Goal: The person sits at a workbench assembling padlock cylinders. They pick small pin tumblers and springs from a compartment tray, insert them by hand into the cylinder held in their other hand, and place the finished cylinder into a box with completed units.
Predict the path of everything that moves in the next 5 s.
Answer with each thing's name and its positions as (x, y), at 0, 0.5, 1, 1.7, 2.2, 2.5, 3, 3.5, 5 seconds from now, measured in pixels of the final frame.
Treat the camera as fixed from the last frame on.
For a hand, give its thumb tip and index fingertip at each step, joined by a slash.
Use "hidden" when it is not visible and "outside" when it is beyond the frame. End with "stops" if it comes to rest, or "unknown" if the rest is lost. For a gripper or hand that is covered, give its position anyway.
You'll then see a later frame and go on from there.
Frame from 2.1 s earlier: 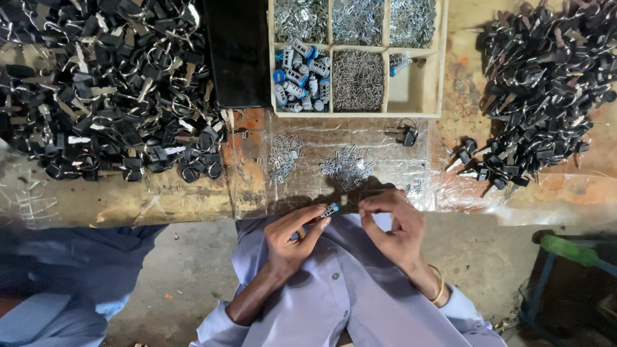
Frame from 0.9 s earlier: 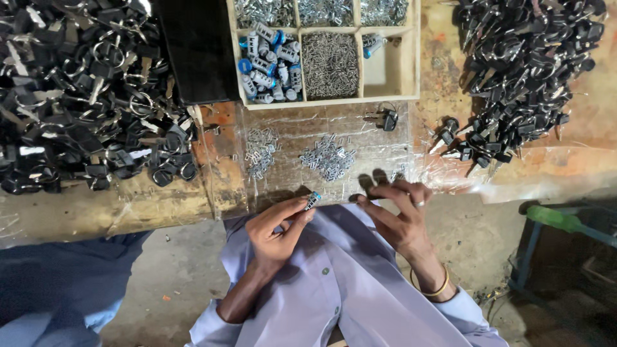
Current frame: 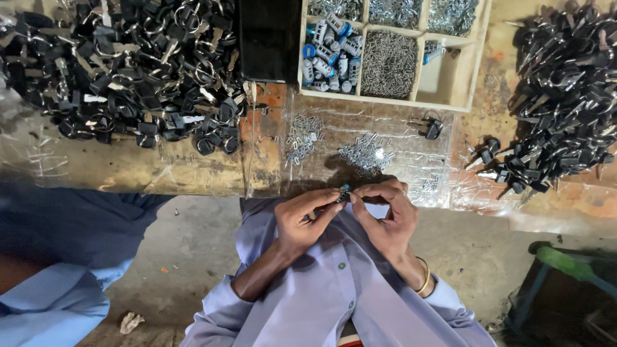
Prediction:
silver lock cylinder with blue cap: (343, 194) (322, 191) (316, 190) (323, 188) (299, 189) (300, 188) (302, 189) (333, 193) (342, 201)
left hand: (338, 205)/(334, 193) (319, 201)/(312, 191) (314, 201)/(307, 191) (318, 201)/(315, 190) (297, 199)/(289, 189) (298, 200)/(290, 190) (300, 200)/(291, 190) (329, 204)/(323, 193) (334, 212)/(331, 200)
right hand: (354, 197)/(365, 191) (346, 174)/(342, 154) (347, 211)/(340, 199) (331, 199)/(330, 186) (318, 188)/(319, 162) (317, 191)/(321, 163) (325, 200)/(331, 172) (361, 194)/(366, 188) (391, 210)/(420, 186)

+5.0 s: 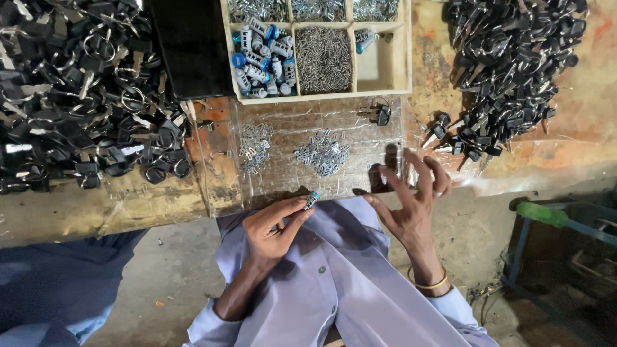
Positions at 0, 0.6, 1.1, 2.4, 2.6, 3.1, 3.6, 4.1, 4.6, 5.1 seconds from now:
silver lock cylinder with blue cap: (312, 200) (312, 199) (312, 198) (313, 196) (312, 195) (315, 196) (314, 210) (313, 213) (310, 214) (303, 207)
left hand: (306, 212)/(300, 201) (307, 210)/(301, 199) (308, 210)/(302, 199) (309, 207)/(302, 197) (310, 207)/(301, 197) (305, 208)/(305, 198) (310, 221)/(307, 206) (312, 217)/(303, 213) (310, 218)/(291, 220) (300, 210)/(272, 219)
right hand: (362, 199)/(384, 169) (363, 200)/(359, 195) (365, 203)/(363, 198) (358, 199)/(357, 193) (350, 203)/(352, 197) (320, 206)/(324, 195) (324, 215)/(319, 196) (322, 223)/(318, 206) (321, 222)/(312, 205) (345, 172)/(340, 147)

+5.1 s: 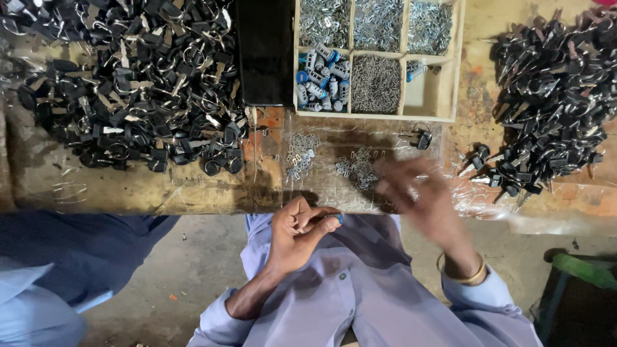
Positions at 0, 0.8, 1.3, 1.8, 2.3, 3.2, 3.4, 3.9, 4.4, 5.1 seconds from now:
silver lock cylinder with blue cap: (335, 219) (344, 211) (342, 208) outside hidden hidden hidden hidden hidden hidden
black-headed keys on a ring: (422, 140) (394, 199) (355, 206) outside hidden hidden hidden hidden hidden hidden
silver lock cylinder with blue cap: (415, 70) (415, 70) (415, 70) (415, 70) (415, 70) hidden hidden (371, 81) (364, 80) (365, 91)
black-headed keys on a ring: (477, 157) (477, 157) (477, 157) (477, 157) (477, 157) (486, 159) (442, 145) (428, 140) (414, 144) (414, 144)
left hand: (332, 221)/(305, 226) (336, 211)/(310, 214) (337, 210)/(308, 215) (341, 213)/(321, 208) (336, 208)/(328, 199) (401, 73)/(408, 73) (417, 72)/(419, 67) (365, 86)/(372, 69) (357, 94)/(361, 74) (358, 102)/(357, 88)
right hand: (380, 191)/(379, 166) (386, 206)/(387, 194) (358, 217)/(352, 208) outside (475, 131)/(480, 126) (485, 157)/(482, 160) (437, 157)/(451, 146) (412, 133)/(418, 121) (382, 92)/(385, 80) (376, 88)/(368, 86)

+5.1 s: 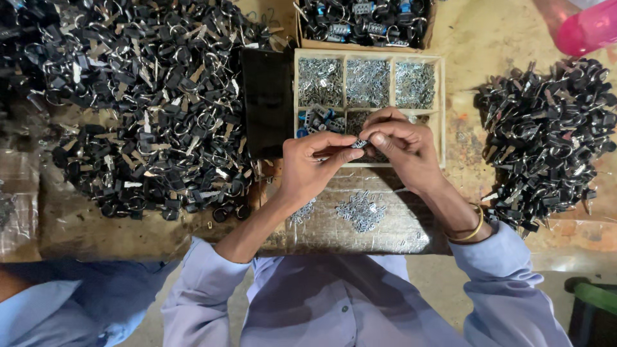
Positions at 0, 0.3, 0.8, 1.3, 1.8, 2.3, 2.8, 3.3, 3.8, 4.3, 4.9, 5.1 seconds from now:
right hand: (372, 139)/(363, 138) (366, 144)/(360, 137) (377, 141)/(377, 130) (379, 134)/(381, 128) (374, 145)/(370, 135) (372, 144)/(367, 138) (371, 147)/(369, 137) (374, 145)/(372, 137) (380, 137)/(378, 129) (373, 143)/(372, 133) (372, 145)/(369, 136) (375, 150)/(369, 139)

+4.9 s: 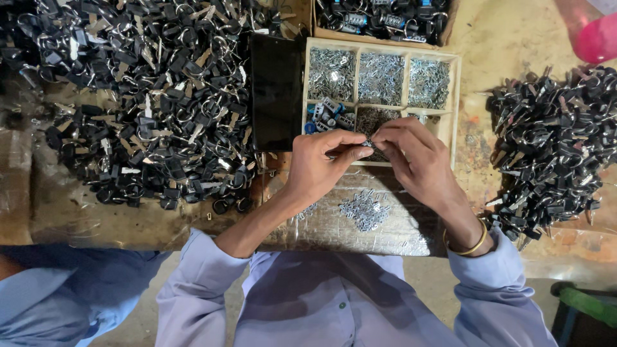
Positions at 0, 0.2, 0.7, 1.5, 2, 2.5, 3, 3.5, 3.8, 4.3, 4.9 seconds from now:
right hand: (381, 145)/(379, 136) (383, 150)/(378, 139) (383, 143)/(383, 132) (378, 141)/(380, 135) (377, 147)/(381, 137) (390, 138)/(387, 129) (382, 150)/(378, 136) (394, 160)/(372, 139) (390, 140)/(391, 116) (383, 143)/(388, 117) (389, 134)/(386, 123)

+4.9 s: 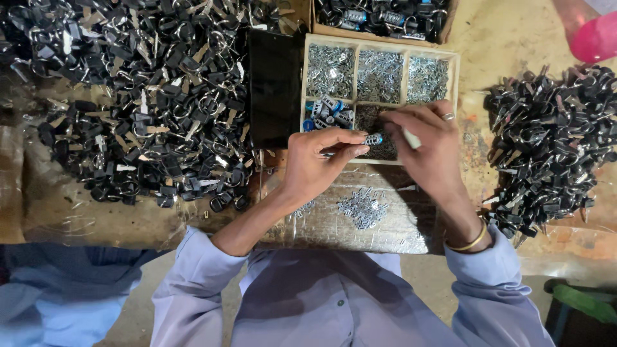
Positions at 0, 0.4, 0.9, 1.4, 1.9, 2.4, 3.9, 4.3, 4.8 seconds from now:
silver lock cylinder with blue cap: (372, 139) (372, 138) (369, 137) (371, 138) (371, 140) (372, 140) (299, 232) (304, 242) (339, 246)
left hand: (361, 148)/(362, 136) (360, 147)/(362, 136) (360, 147)/(362, 136) (359, 148)/(361, 137) (360, 149)/(362, 138) (359, 149)/(362, 139) (294, 242)/(286, 227) (301, 253)/(294, 240) (335, 256)/(330, 242)
right hand: (388, 131)/(384, 119) (388, 132)/(390, 124) (382, 139)/(384, 131) (384, 141)/(386, 132) (383, 143)/(384, 135) (388, 134)/(386, 119) (325, 253)/(329, 220) (326, 260)/(329, 222) (367, 249)/(370, 240)

